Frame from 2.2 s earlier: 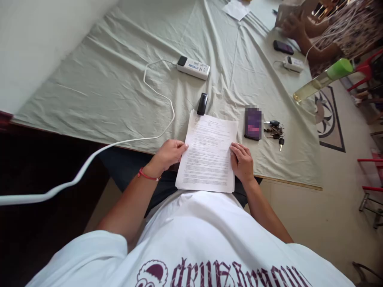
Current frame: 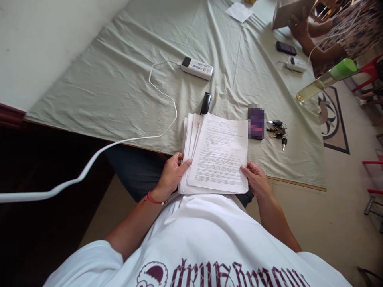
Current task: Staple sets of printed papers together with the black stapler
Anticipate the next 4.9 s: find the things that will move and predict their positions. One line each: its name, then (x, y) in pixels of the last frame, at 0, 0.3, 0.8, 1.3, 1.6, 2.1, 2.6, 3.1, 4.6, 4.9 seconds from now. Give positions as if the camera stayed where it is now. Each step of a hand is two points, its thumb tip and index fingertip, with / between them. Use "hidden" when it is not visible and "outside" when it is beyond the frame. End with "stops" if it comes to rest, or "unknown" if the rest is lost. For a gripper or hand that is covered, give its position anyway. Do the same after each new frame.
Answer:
left hand: (194, 160)/(187, 160) (190, 157)/(184, 157) (186, 158)/(185, 155) (189, 160)/(183, 153) (187, 160)/(183, 154) (185, 159)/(187, 158) (188, 157)/(186, 152) (186, 158)/(186, 145) (196, 159)/(193, 148) (197, 160)/(188, 143)
right hand: (240, 166)/(240, 166) (246, 166)/(248, 167) (243, 167)/(245, 168) (240, 167)/(239, 167) (245, 166)/(246, 167) (242, 167)/(242, 167) (239, 163)/(238, 164) (249, 162)/(249, 165) (239, 159)/(240, 158) (240, 164)/(241, 159)

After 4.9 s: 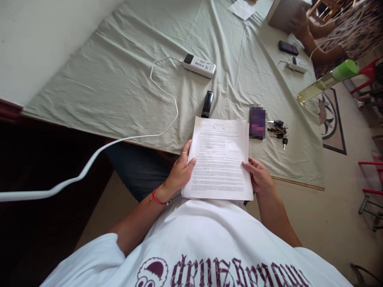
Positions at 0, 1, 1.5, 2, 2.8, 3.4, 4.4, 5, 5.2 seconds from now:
stack of printed papers: (219, 159) (279, 92) (252, 115) (246, 99) (233, 141) (232, 145) (231, 144) (226, 146) (227, 147)
left hand: (200, 158)/(190, 141) (228, 125)/(224, 113) (221, 136)/(219, 124) (220, 134)/(221, 119) (210, 131)/(213, 126) (204, 124)/(215, 124) (210, 124)/(216, 126) (209, 129)/(215, 127) (211, 130)/(216, 128)
right hand: (242, 163)/(243, 158) (273, 135)/(271, 122) (250, 141)/(255, 130) (247, 143)/(247, 137) (243, 162)/(239, 154) (260, 140)/(258, 139) (260, 138)/(259, 138) (252, 124)/(255, 113) (237, 117)/(233, 105)

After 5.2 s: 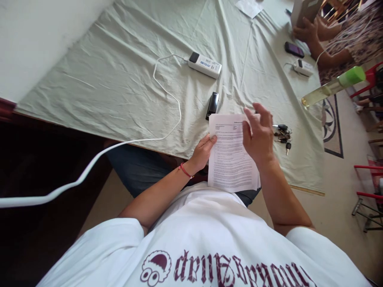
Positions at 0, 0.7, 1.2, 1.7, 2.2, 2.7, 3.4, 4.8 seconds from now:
left hand: (218, 136)/(223, 132) (216, 131)/(227, 133) (213, 129)/(227, 128) (214, 129)/(228, 135) (223, 136)/(228, 137) (213, 132)/(216, 147) unknown
right hand: (246, 123)/(242, 110) (223, 122)/(210, 115) (223, 120)/(212, 114) (221, 124)/(210, 122) (221, 126)/(213, 127) (224, 124)/(216, 115) (249, 148)/(251, 139) (250, 148)/(250, 150)

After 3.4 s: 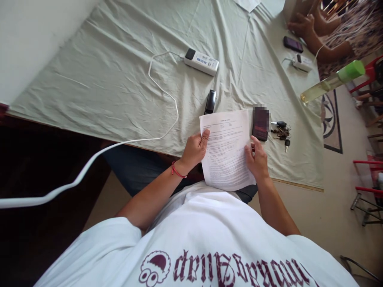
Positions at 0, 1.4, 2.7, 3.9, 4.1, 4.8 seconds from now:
stack of printed papers: (227, 150) (229, 154) (222, 145) (220, 144) stops
right hand: (247, 146)/(250, 137) (248, 146)/(248, 148) (239, 115)/(234, 113) (225, 110)/(221, 113) (224, 110)/(221, 113) (218, 106)/(207, 99)

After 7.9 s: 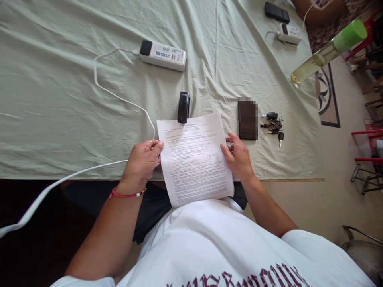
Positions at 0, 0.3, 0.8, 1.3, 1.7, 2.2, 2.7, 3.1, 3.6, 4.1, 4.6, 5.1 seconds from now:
stack of printed papers: (194, 159) (196, 159) (198, 159) (198, 159) (201, 162) (212, 168) (196, 165) (204, 164) (206, 161) (205, 162) (210, 159) (206, 162)
left hand: (165, 143)/(163, 149) (165, 142)/(163, 147) (167, 142)/(166, 148) (168, 142)/(164, 149) (174, 168)/(179, 168) (184, 192)/(196, 185) (176, 180)/(178, 179) (170, 181)/(175, 181) (169, 179)/(172, 175) (161, 180)/(149, 175) (162, 179)/(169, 174) (168, 181)/(164, 181)
right hand: (222, 146)/(225, 133) (226, 143)/(229, 134) (223, 147)/(219, 150) (224, 148)/(223, 152) (226, 152)/(228, 155) (242, 164)/(239, 165) (223, 154)/(222, 149) (228, 153)/(226, 147) (227, 153)/(228, 145) (227, 152)/(227, 147) (230, 153)/(230, 147) (227, 155)/(227, 147)

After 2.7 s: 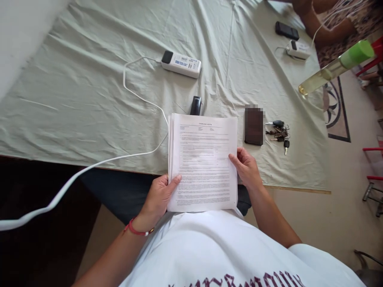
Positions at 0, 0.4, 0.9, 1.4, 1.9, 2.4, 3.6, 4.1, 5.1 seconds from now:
stack of printed papers: (203, 163) (211, 163) (212, 161) (212, 162) (216, 159) (213, 161) (215, 159) (216, 157) (216, 155)
left hand: (184, 175)/(184, 175) (179, 175)/(182, 176) (177, 174)/(179, 172) (170, 174)/(159, 168) (171, 174)/(176, 170) (176, 176)/(172, 177) (178, 173)/(179, 172) (176, 171)/(173, 172) (175, 175)/(170, 165)
right hand: (230, 155)/(229, 151) (235, 155)/(233, 150) (233, 155)/(234, 148) (234, 154)/(234, 149) (236, 154)/(236, 150) (233, 156)/(233, 150) (236, 156)/(237, 151) (240, 154)/(241, 149) (241, 152)/(243, 147)

